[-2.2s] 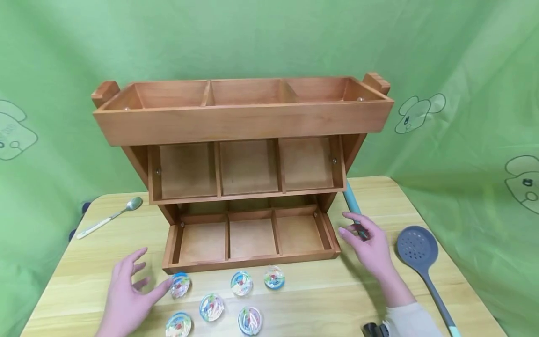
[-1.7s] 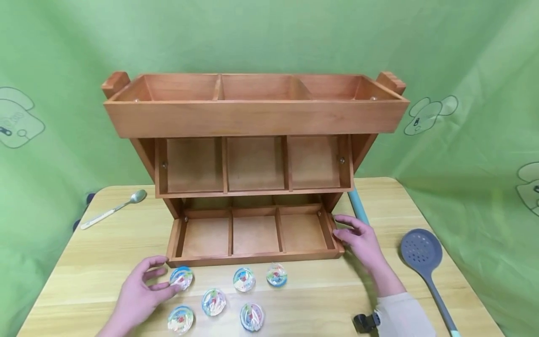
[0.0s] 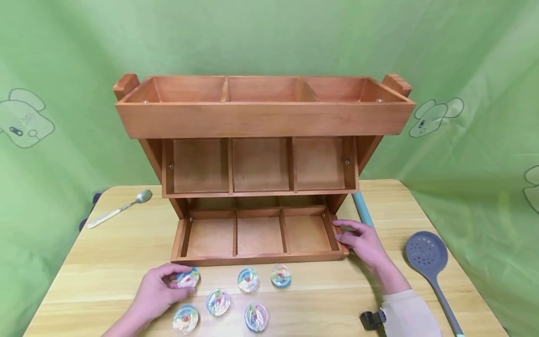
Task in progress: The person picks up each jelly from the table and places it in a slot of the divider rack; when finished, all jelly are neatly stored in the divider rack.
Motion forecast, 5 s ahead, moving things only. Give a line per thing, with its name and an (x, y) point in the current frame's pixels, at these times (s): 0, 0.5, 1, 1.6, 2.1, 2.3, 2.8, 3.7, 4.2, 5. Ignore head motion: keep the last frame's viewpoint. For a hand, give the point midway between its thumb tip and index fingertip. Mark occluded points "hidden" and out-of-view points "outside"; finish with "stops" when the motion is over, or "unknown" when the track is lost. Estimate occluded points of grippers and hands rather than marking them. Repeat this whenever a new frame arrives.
small jelly cup with colorful lid: (189, 278) (189, 286) (203, 266) (210, 233) (217, 221) (218, 222) (222, 222) stops
left hand: (207, 280) (208, 289) (221, 269) (230, 235) (236, 223) (237, 223) (239, 224) (240, 222) (235, 221) (217, 254)

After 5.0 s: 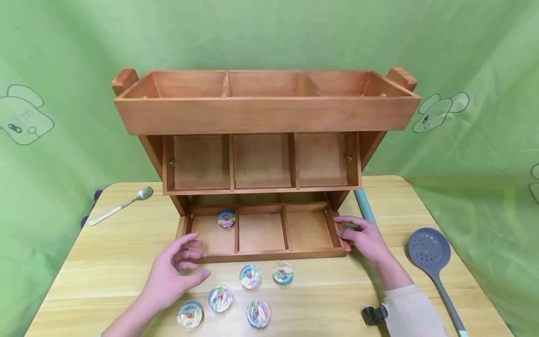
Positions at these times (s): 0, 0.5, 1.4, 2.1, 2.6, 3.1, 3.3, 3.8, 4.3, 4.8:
small jelly cup with colorful lid: (190, 315) (190, 315) (190, 315) (194, 304) (201, 275) (211, 240) (215, 234) (222, 237) (225, 241) (225, 242)
left hand: (218, 251) (207, 294) (214, 315) (217, 306) (223, 277) (232, 241) (237, 234) (243, 237) stops

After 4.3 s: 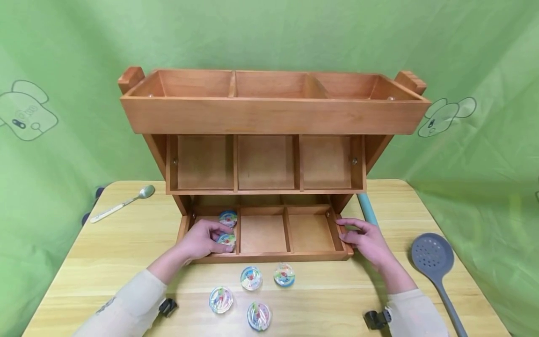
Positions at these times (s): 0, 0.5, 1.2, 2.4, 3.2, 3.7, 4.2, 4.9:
small jelly cup with colorful lid: (221, 300) (221, 300) (221, 300) (221, 302) (228, 284) (245, 259) (258, 235) (270, 221)
left hand: (246, 241) (246, 241) (236, 249) (243, 306) (250, 287) (266, 261) (280, 237) (291, 222)

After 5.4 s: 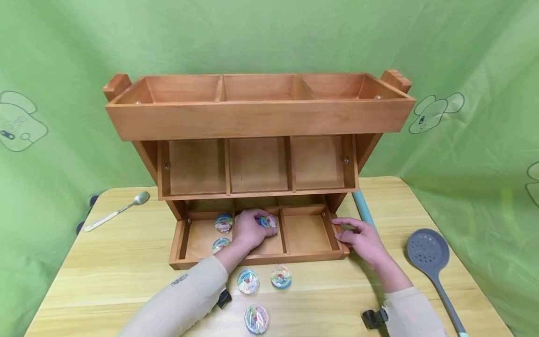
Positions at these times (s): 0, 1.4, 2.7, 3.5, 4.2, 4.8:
small jelly cup with colorful lid: (248, 281) (248, 281) (248, 282) (248, 281) (267, 248) (272, 238)
left hand: (287, 222) (279, 228) (264, 282) (265, 283) (285, 251) (290, 239)

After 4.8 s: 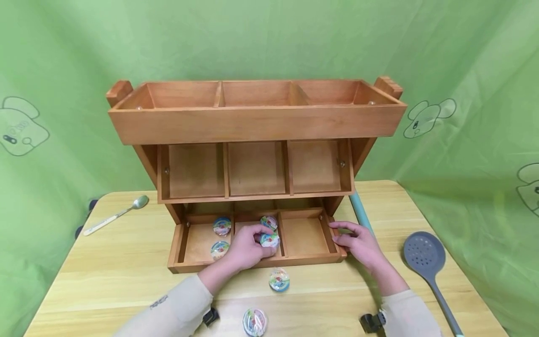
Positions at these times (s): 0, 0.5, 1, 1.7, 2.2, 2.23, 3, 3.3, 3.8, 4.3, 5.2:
small jelly cup with purple-rimmed lid: (254, 322) (254, 322) (254, 322) (254, 322) (254, 322) (254, 322) (255, 322) (257, 323) (275, 297) (292, 264) (312, 223)
left hand: (288, 242) (287, 244) (286, 246) (280, 240) (273, 289) (273, 292) (275, 324) (278, 323) (294, 299) (310, 266) (330, 224)

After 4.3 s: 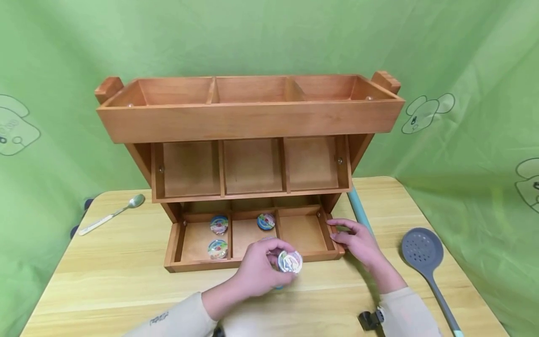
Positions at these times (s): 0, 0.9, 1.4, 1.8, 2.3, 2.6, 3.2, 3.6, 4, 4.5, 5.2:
small jelly cup with purple-rimmed lid: (290, 262) (309, 220) stops
left hand: (307, 265) (328, 221) (330, 219) (328, 219) (328, 220) (325, 221) (327, 222) (326, 220) (306, 235) (289, 275) (295, 277)

